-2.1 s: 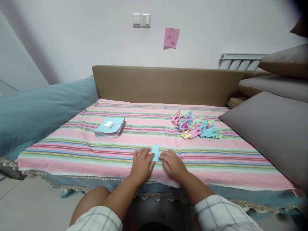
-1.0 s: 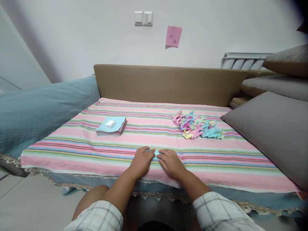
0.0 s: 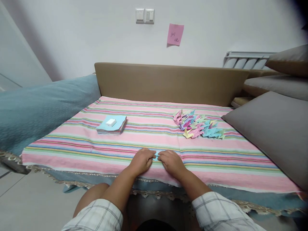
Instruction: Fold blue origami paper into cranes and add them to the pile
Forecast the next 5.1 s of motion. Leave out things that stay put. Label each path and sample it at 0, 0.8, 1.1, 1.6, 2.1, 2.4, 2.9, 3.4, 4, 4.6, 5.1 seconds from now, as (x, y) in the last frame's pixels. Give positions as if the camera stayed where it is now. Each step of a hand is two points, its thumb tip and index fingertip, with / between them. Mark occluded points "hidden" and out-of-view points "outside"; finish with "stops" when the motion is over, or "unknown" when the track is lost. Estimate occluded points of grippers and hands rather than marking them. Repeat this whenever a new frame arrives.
folded blue origami paper: (156, 156) (156, 155) (156, 155) (156, 154) (156, 155) (157, 156) (159, 156) (151, 155) (153, 155) (158, 149) (156, 153)
left hand: (150, 159)/(157, 159) (153, 158)/(153, 162) (153, 158)/(153, 159) (154, 158)/(154, 155) (154, 159)/(156, 160) (152, 162)/(156, 161) (150, 166)/(157, 160) (148, 165)/(152, 158) (151, 155)/(152, 151) (157, 152)/(154, 153) (156, 152)/(152, 149)
right hand: (161, 159)/(158, 160) (159, 157)/(159, 161) (159, 158)/(159, 159) (157, 157)/(157, 158) (158, 160)/(157, 160) (161, 163)/(156, 159) (170, 165)/(163, 160) (155, 177)/(153, 159) (160, 165)/(154, 160) (158, 152)/(158, 151) (158, 154)/(162, 153)

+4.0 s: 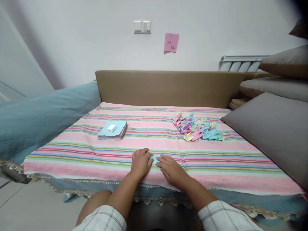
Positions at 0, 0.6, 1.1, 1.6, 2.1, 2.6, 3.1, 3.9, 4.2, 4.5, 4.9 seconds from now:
folded blue origami paper: (155, 159) (159, 153) (157, 158) (158, 159) (158, 162) (156, 163) (156, 167) (158, 169) (159, 170) (160, 171) (161, 172)
left hand: (153, 159)/(154, 156) (158, 156)/(155, 158) (158, 156)/(153, 154) (158, 158)/(153, 156) (161, 162)/(160, 160) (158, 160)/(157, 161) (159, 160)/(157, 164) (157, 157)/(155, 161) (157, 157)/(155, 162) (158, 158)/(157, 163) (160, 158)/(158, 162)
right hand: (162, 169)/(156, 165) (160, 156)/(160, 156) (159, 159)/(163, 157) (161, 157)/(162, 156) (160, 160)/(162, 159) (157, 162)/(160, 168) (157, 164)/(161, 171) (159, 161)/(160, 165) (158, 161)/(160, 165) (157, 163)/(156, 164) (157, 163)/(161, 168)

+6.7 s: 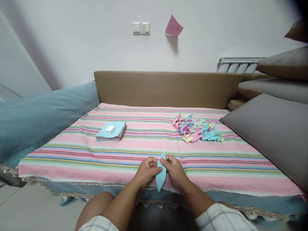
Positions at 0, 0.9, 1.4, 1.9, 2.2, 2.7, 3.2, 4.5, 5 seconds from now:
folded blue origami paper: (161, 174) (162, 177) (158, 168) (159, 165) (160, 165) (160, 164) (160, 161) (159, 164) (159, 164)
left hand: (164, 168)/(158, 166) (167, 173)/(162, 173) (162, 164)/(159, 163) (158, 158)/(153, 158) (157, 159)/(156, 158) (157, 162)/(156, 157) (156, 160)/(156, 157) (159, 160)/(155, 161) (158, 160)/(152, 160)

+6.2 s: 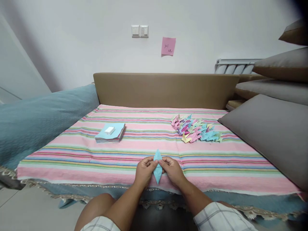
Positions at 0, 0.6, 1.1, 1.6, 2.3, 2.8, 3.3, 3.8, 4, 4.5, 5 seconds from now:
left hand: (159, 161)/(157, 159) (161, 166)/(158, 156) (160, 162)/(158, 159) (158, 161)/(155, 159) (158, 161)/(156, 158) (158, 160)/(156, 159) (158, 161)/(155, 158) (158, 162)/(153, 158) (158, 162)/(151, 161) (161, 166)/(159, 165) (157, 161)/(150, 162)

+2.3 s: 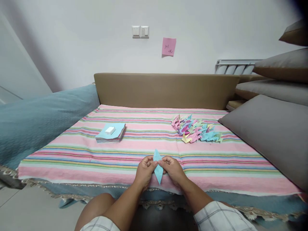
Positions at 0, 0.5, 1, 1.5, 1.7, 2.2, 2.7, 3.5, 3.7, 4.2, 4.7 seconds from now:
folded blue origami paper: (158, 167) (158, 167) (159, 168) (160, 167) (159, 167) (158, 168) (158, 167) (159, 163) (159, 160) (158, 157) (157, 156)
left hand: (159, 161)/(156, 158) (158, 160)/(157, 159) (159, 161)/(155, 158) (158, 161)/(153, 158) (158, 162)/(151, 161) (162, 166)/(159, 165) (157, 161)/(150, 162) (155, 161)/(157, 158) (157, 166)/(158, 161) (158, 164)/(158, 162) (157, 161)/(156, 161)

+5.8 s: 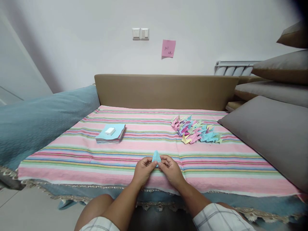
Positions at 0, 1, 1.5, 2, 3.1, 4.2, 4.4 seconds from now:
folded blue origami paper: (156, 158) (159, 162) (161, 166) (156, 159) (154, 159) (158, 157) (158, 158)
left hand: (158, 162)/(157, 162) (161, 166)/(158, 167) (163, 168)/(160, 169) (157, 162)/(156, 163) (155, 160)/(154, 163) (158, 164)/(157, 160) (157, 164)/(157, 161)
right hand: (158, 162)/(157, 159) (161, 160)/(163, 161) (161, 160)/(163, 165) (157, 163)/(160, 163) (158, 163)/(160, 162) stops

